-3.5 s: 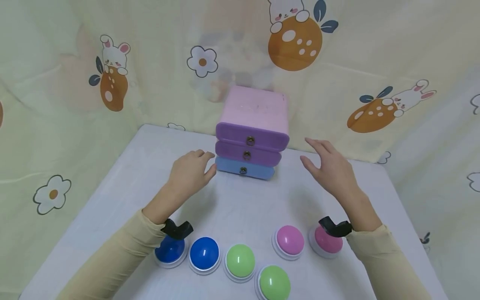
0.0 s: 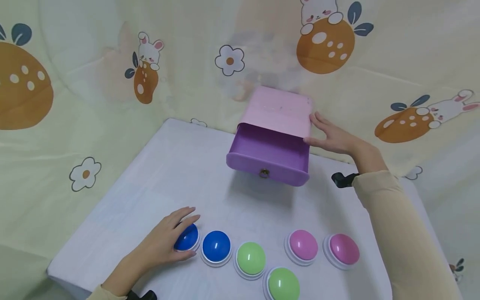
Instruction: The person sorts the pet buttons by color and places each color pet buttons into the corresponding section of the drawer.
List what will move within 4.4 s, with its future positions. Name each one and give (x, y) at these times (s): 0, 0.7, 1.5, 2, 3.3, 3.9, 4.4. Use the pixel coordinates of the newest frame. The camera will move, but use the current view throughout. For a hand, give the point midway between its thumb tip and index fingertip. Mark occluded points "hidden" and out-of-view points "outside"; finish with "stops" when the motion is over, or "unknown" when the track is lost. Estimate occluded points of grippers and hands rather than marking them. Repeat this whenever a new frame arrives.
blue pet button: (186, 238) (187, 237) (189, 238) (188, 229) (231, 189) (244, 181) (250, 163)
left hand: (209, 231) (207, 238) (206, 241) (204, 232) (240, 201) (251, 193) (259, 175)

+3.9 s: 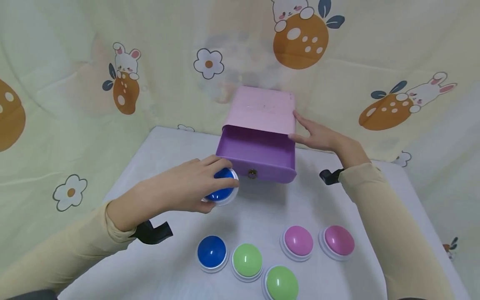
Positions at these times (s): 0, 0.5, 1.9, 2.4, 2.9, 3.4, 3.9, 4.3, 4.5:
blue pet button: (221, 185) (227, 167) (248, 148) (247, 148) (246, 144) (245, 143) (244, 141) stops
left hand: (235, 195) (242, 176) (263, 146) (262, 148) (259, 148) (254, 144) (252, 144) (234, 137) (222, 147)

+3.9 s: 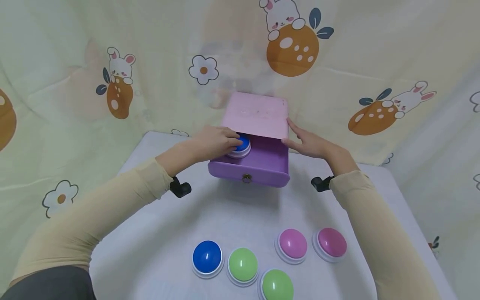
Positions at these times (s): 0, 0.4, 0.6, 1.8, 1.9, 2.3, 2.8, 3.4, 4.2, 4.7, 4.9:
blue pet button: (207, 257) (207, 257) (207, 257) (211, 257) (211, 256) (211, 256) (211, 256) (209, 259) (211, 253) (214, 218) (212, 200)
left hand: (247, 148) (229, 140) (218, 150) (229, 254) (228, 256) (227, 257) (227, 260) (226, 263) (226, 257) (231, 223) (228, 204)

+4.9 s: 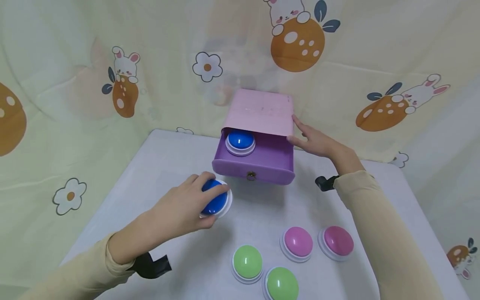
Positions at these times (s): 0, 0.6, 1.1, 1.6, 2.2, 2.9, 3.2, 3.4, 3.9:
blue pet button: (215, 198) (215, 158) (230, 138) (256, 134) (269, 143) (272, 155) stops
left hand: (232, 203) (232, 163) (247, 144) (270, 143) (281, 152) (282, 161) stops

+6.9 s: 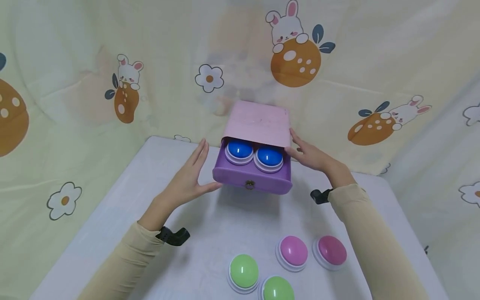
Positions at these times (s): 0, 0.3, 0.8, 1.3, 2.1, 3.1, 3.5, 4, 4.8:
purple drawer: (253, 175) (253, 175) (253, 175) (253, 175) (252, 172) (255, 148) stops
purple drawer: hidden hidden hidden hidden hidden (252, 163) (252, 163) (252, 172) (250, 181)
left hand: (224, 164) (226, 165) (228, 166) (222, 177) (239, 194) (257, 170) (258, 170) (258, 181) (255, 196)

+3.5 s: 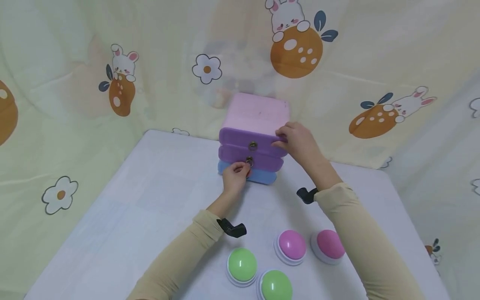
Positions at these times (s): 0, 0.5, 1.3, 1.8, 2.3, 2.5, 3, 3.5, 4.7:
purple drawer: (251, 157) (251, 166) (249, 176) stops
left hand: (257, 165) (257, 176) (254, 191) (254, 194) (252, 194) (248, 196) (250, 252) (253, 262) (252, 261)

